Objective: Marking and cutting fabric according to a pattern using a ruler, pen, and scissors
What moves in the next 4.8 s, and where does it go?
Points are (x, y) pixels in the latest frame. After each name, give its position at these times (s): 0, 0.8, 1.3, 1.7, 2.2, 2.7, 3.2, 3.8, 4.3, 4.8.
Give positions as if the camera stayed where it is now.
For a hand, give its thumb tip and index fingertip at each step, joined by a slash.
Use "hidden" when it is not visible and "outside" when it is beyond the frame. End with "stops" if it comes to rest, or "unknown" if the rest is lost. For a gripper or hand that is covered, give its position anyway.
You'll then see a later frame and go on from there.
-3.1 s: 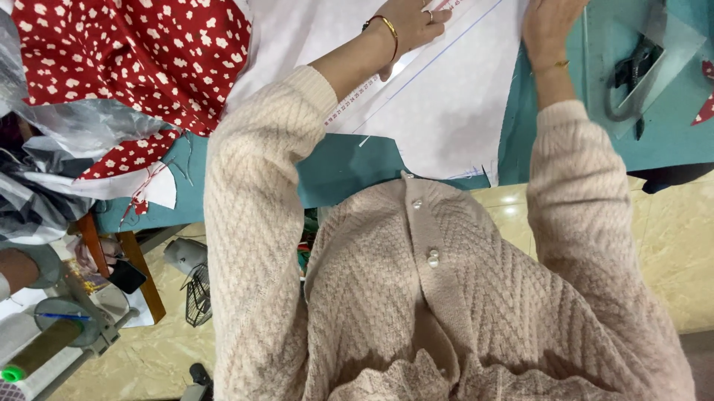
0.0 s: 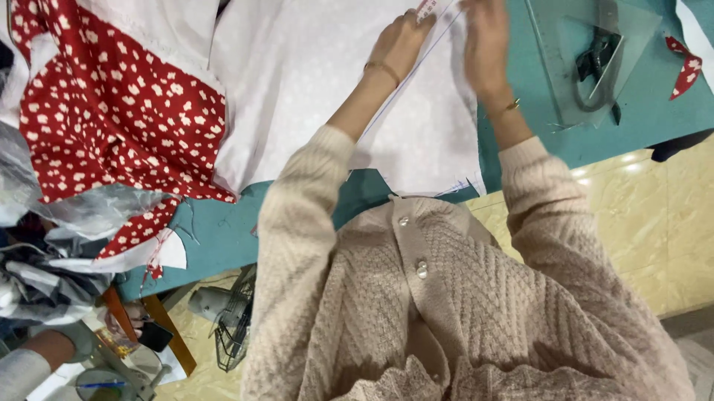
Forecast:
long clear ruler with red markings: (422, 25) (390, 44) (376, 62) (361, 77) (366, 71) stops
blue pen: hidden (449, 43) (445, 47) (442, 50) (446, 49) (443, 49) (443, 49) (442, 47) (445, 46) (421, 45)
left hand: (412, 36)/(430, 20) (360, 102)/(368, 75) (351, 101)/(360, 78) (340, 102)/(349, 80) (338, 101)/(349, 81) (338, 100)/(349, 81) (340, 100)/(349, 79) (335, 96)/(347, 78) unknown
right hand: (469, 5)/(449, 23) (401, 52)/(400, 26) (401, 52)/(398, 30) (403, 54)/(392, 32) (404, 54)/(397, 29) (405, 53)/(397, 35) (405, 53)/(395, 30) (404, 50)/(395, 29) (407, 50)/(395, 27) (407, 56)/(392, 39)

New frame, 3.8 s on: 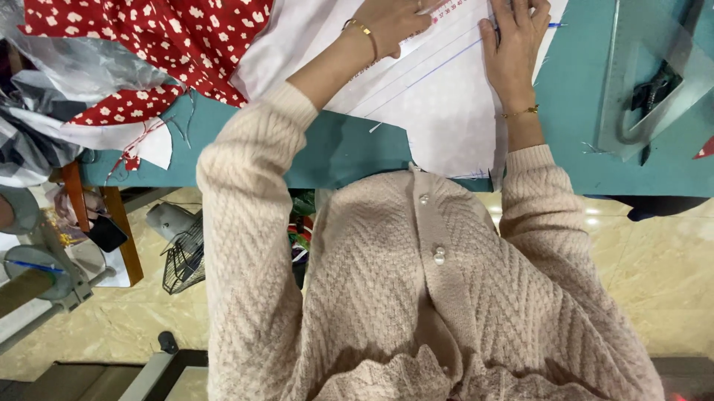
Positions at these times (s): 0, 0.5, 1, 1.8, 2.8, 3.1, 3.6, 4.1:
long clear ruler with red markings: (433, 27) (438, 26) (428, 29) (411, 43) hidden hidden hidden (479, 12)
blue pen: (529, 27) (533, 26) (515, 13) (355, 116) (501, 31) (498, 30) (542, 16) outside
right hand: (488, 17)/outside (491, 17)/outside (497, 21)/outside (351, 116)/(342, 120) (511, 20)/(498, 29) (505, 20)/(490, 27) unknown

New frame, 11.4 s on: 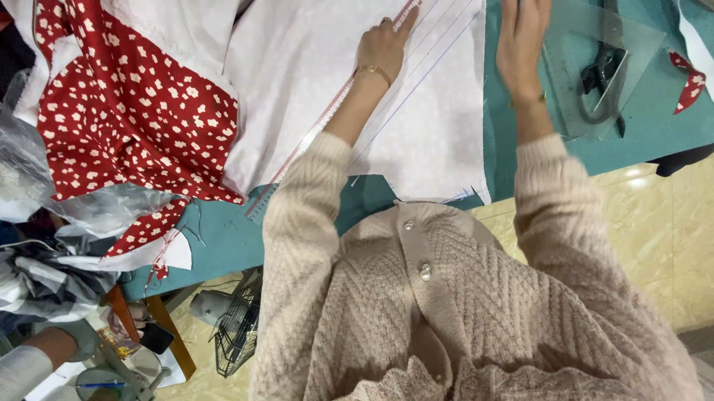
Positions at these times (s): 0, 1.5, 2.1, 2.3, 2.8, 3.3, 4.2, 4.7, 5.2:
long clear ruler with red markings: (390, 40) (501, 145) outside (647, 9) stops
blue pen: hidden (565, 92) (646, 19) (610, 34) (580, 52) (577, 49) (584, 47) (595, 43) (594, 44)
left hand: (386, 46)/(413, 9) (486, 167)/(481, 160) (449, 165)/(426, 154) (436, 140)/(409, 131) (406, 101)/(379, 96) (469, 146)/(453, 126) (470, 145)/(454, 127) stops
right hand: (514, 9)/(500, 5) (511, 137)/(512, 114) (620, 20)/outside (593, 30)/(608, 2) (562, 51)/(565, 29) (552, 46)/(560, 28) (556, 46)/(559, 26) (560, 40)/(562, 24) (553, 54)/(555, 27)

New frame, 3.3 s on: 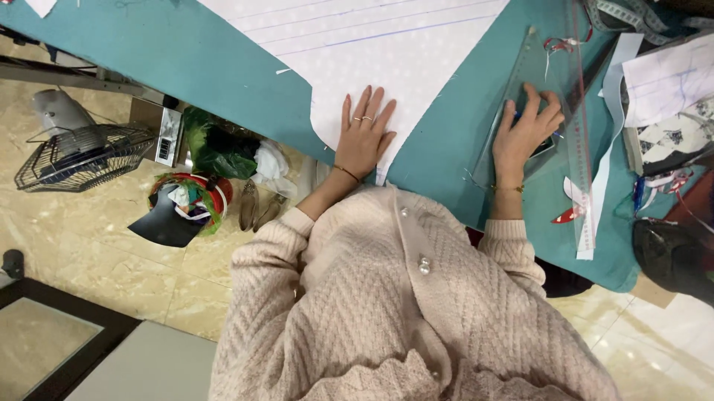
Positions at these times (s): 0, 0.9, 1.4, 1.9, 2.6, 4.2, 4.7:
blue pen: (524, 118) (528, 117) (537, 119) (536, 116) (532, 80) stops
white fabric piece with blue lines: (363, 13) (363, 13) (363, 13) (363, 13) (363, 13) (338, 53) (330, 41)
left hand: (396, 129)/(395, 98) (396, 126)/(395, 98) (398, 125)/(398, 98) (399, 127)/(397, 100) (393, 165)/(393, 124) (194, 37)/(175, 25) outside
right hand: (511, 100)/(525, 86) (512, 97)/(526, 82) (518, 93)/(528, 82) (504, 95)/(522, 78) (481, 52)/(497, 31) (462, 73)/(468, 66) (455, 30)/(458, 48)

